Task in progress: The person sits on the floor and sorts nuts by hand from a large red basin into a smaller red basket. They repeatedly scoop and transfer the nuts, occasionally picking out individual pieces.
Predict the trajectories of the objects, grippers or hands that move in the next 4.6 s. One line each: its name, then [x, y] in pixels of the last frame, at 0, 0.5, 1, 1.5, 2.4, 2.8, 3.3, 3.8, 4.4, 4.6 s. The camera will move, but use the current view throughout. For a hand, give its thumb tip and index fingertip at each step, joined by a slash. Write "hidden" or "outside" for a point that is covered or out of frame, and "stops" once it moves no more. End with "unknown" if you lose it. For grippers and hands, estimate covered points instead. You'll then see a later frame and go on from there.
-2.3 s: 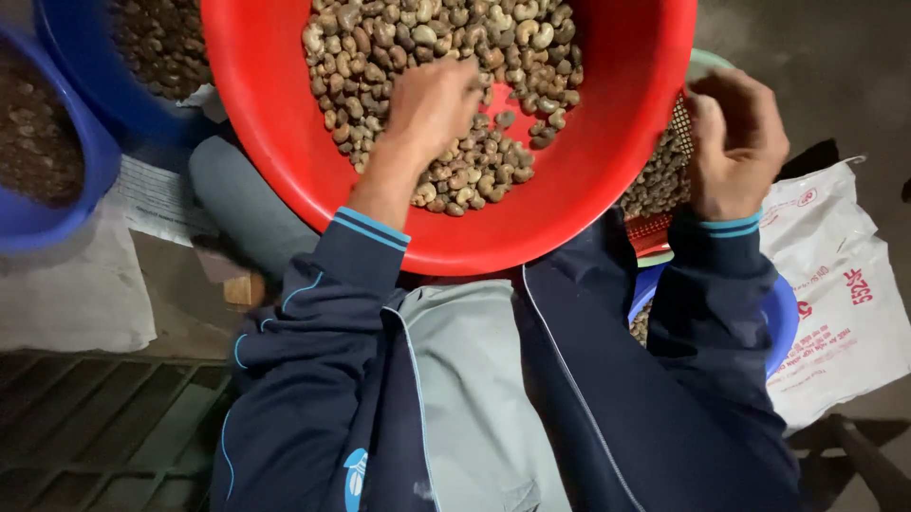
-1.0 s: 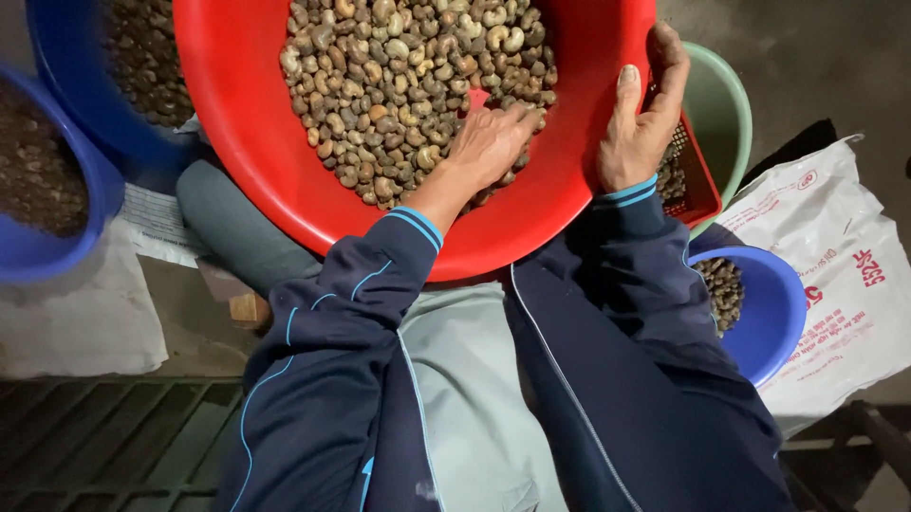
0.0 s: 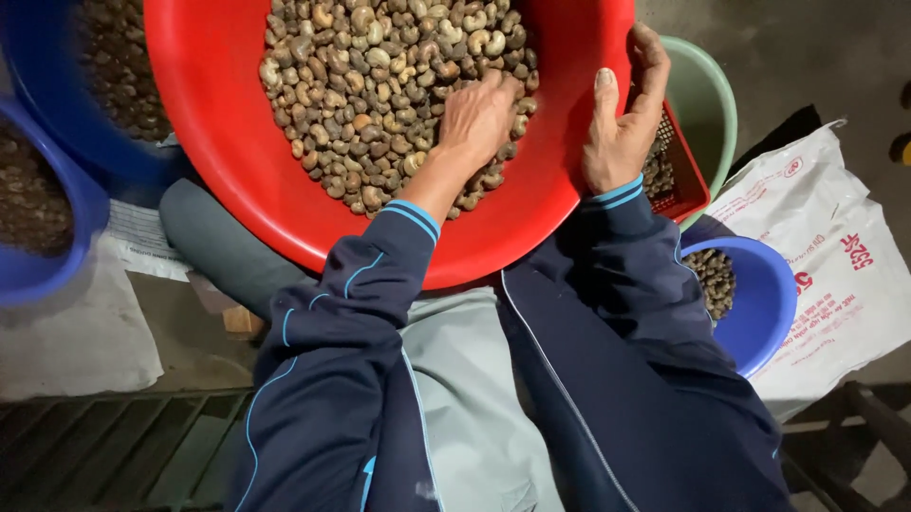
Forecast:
left hand: [499, 104]/[502, 93] [472, 52]/[479, 67] [480, 136]/[477, 129] [342, 40]/[367, 47] [396, 89]/[400, 89] [435, 139]/[426, 134] [414, 77]/[411, 84] [338, 60]/[336, 59] [354, 80]/[355, 81] [363, 115]/[367, 105]
right hand: [603, 75]/[637, 29] [601, 74]/[638, 26] [594, 74]/[631, 26] [479, 109]/[470, 90] [505, 57]/[476, 29] [549, 68]/[529, 20] [526, 86]/[501, 39] [400, 123]/[355, 103] [452, 74]/[417, 41] [438, 125]/[384, 100]

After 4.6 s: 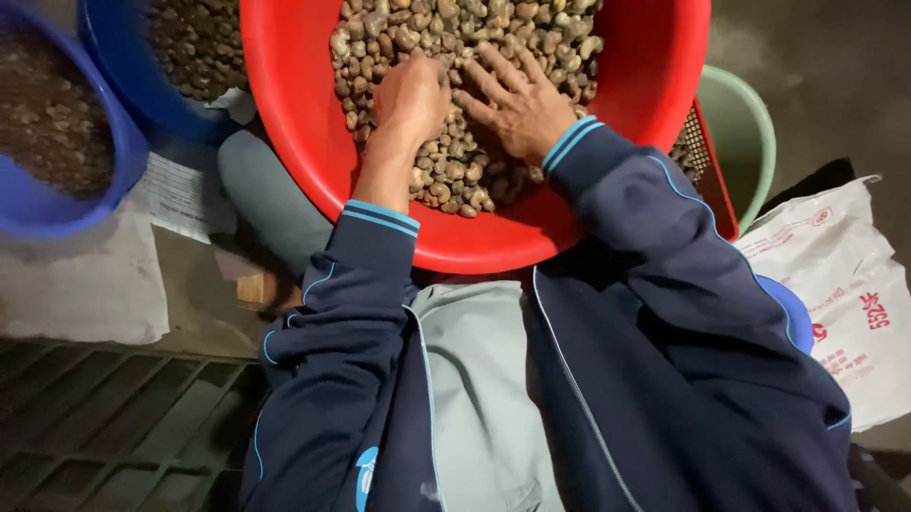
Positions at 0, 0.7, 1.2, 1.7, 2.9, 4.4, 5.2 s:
left hand: [443, 92]/[447, 83] [447, 93]/[462, 79] [452, 40]/[446, 50] [396, 6]/[430, 15] [452, 38]/[460, 33] [446, 6]/[467, 21] [463, 112]/[457, 86]
right hand: [508, 116]/[462, 82] [560, 54]/[555, 22] [541, 65]/[527, 33] [501, 157]/[464, 124] [574, 57]/[568, 33] [474, 145]/[454, 119] [541, 91]/[549, 82]

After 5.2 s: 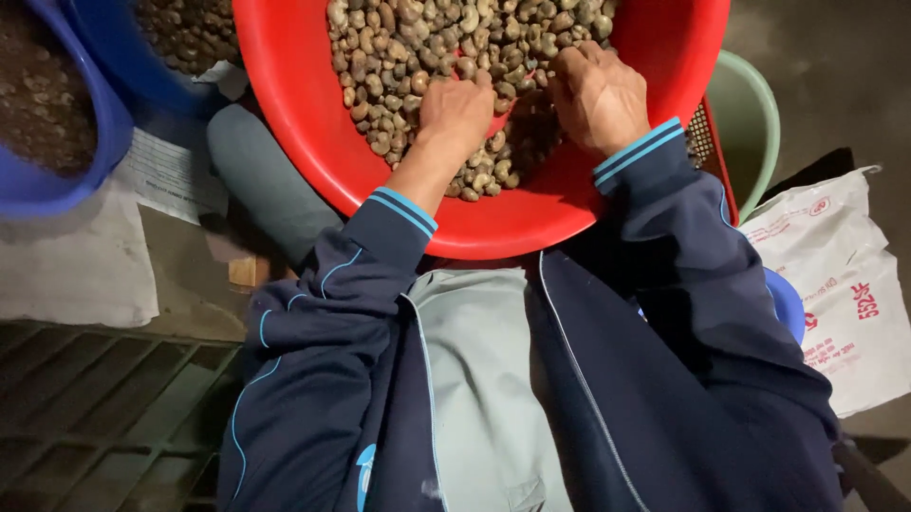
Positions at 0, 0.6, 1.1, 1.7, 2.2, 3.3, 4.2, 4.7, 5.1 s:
left hand: [472, 101]/[466, 73] [492, 64]/[502, 67] [506, 26]/[511, 41] [521, 124]/[525, 131] [528, 154]/[532, 133] [467, 82]/[468, 88] [467, 98]/[471, 90] [468, 92]/[466, 95] [500, 64]/[499, 86]
right hand: [556, 81]/[565, 72] [533, 142]/[529, 137] outside/[670, 18] [768, 106]/[772, 83] [745, 101]/[743, 75] [504, 155]/[491, 141] [527, 108]/[526, 94] [516, 118]/[518, 97] [502, 78]/[519, 54]

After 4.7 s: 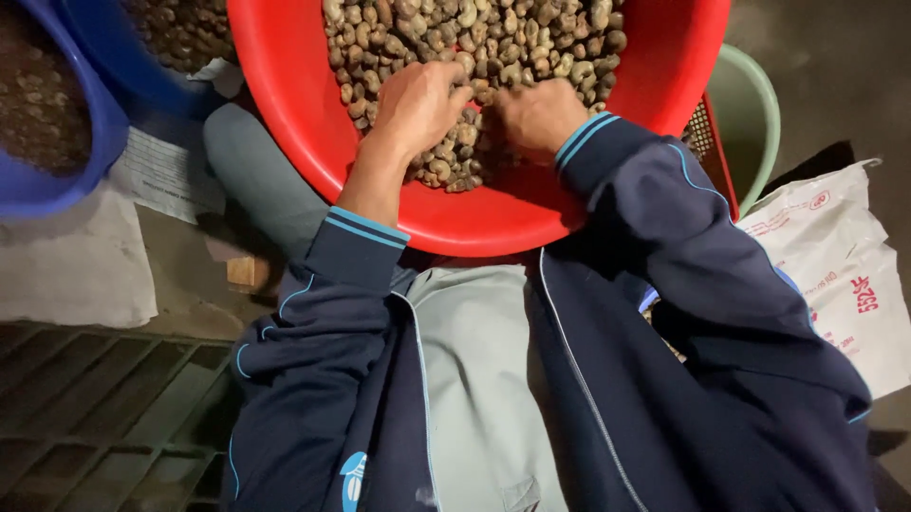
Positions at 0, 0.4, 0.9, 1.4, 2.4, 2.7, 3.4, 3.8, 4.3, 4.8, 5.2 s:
left hand: [462, 89]/[460, 91] [493, 59]/[492, 82] outside outside/[440, 5] [446, 21]/[455, 10] [460, 15]/[462, 17] [472, 36]/[474, 37] [472, 36]/[473, 38] [469, 41]/[474, 43] [473, 44]/[477, 36] [473, 48]/[472, 34]
right hand: [512, 114]/[513, 92] [495, 74]/[511, 49] [470, 103]/[473, 88] [479, 108]/[481, 88] [506, 96]/[485, 54] [528, 169]/[536, 133] [521, 97]/[518, 83] [510, 93]/[498, 54] [504, 53]/[505, 41] [544, 102]/[558, 79] [537, 68]/[544, 62]

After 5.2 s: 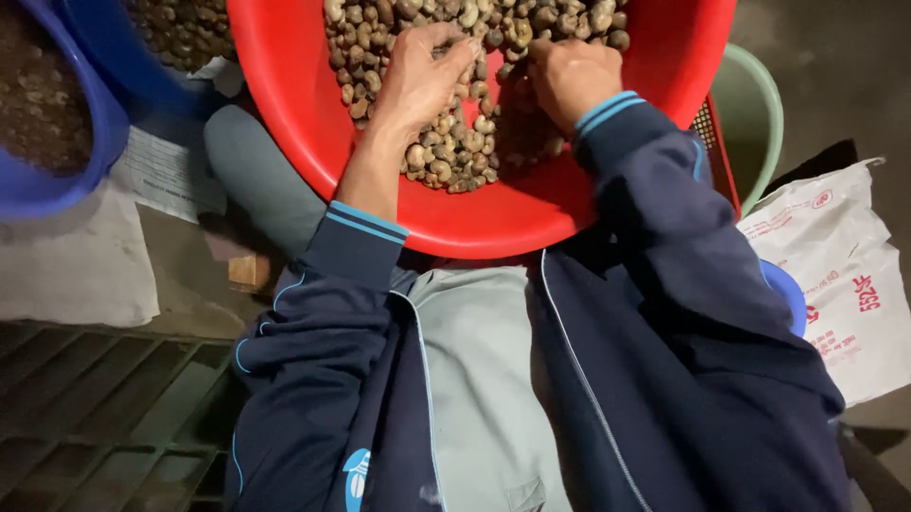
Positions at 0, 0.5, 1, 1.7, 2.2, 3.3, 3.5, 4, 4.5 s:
handful of cashew nuts: hidden hidden hidden [418, 65] [448, 70] [751, 159] [716, 185] hidden hidden
left hand: [475, 49]/[473, 35] [474, 52]/[474, 43] [473, 55]/[478, 46] outside [472, 25]/[478, 28] [437, 23]/[439, 14] [446, 48]/[447, 43] [434, 66]/[430, 56] [433, 86]/[429, 75]
right hand: [540, 69]/[547, 62] [526, 92]/[528, 86] [515, 84]/[501, 59] [447, 59]/[415, 69] [471, 13]/[430, 29] [794, 142]/[769, 137] [742, 174]/[727, 170] [772, 124]/[804, 97] [493, 158]/[486, 147]

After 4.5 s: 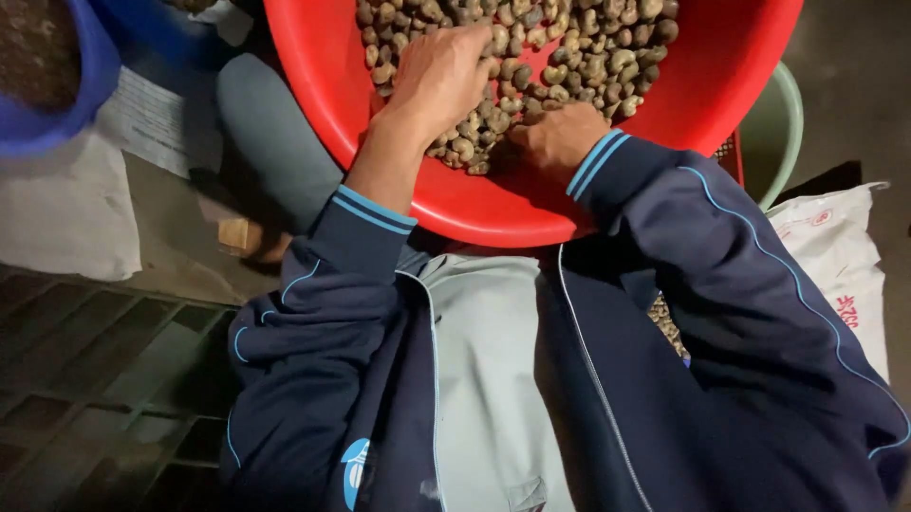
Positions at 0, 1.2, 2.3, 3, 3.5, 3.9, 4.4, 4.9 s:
handful of cashew nuts: hidden hidden hidden hidden [526, 32] [540, 39] [605, 29] [768, 157]
left hand: [483, 59]/[481, 47] [462, 54]/[461, 55] [478, 123]/[470, 128] [475, 64]/[474, 59] [495, 24]/outside [527, 18]/outside [454, 69]/[479, 50] [484, 106]/[496, 115]
right hand: [526, 143]/[518, 131] [509, 115]/[523, 88] [546, 102]/[550, 86] [524, 73]/[529, 31] outside outside/[511, 20] outside [802, 138]/[787, 134]

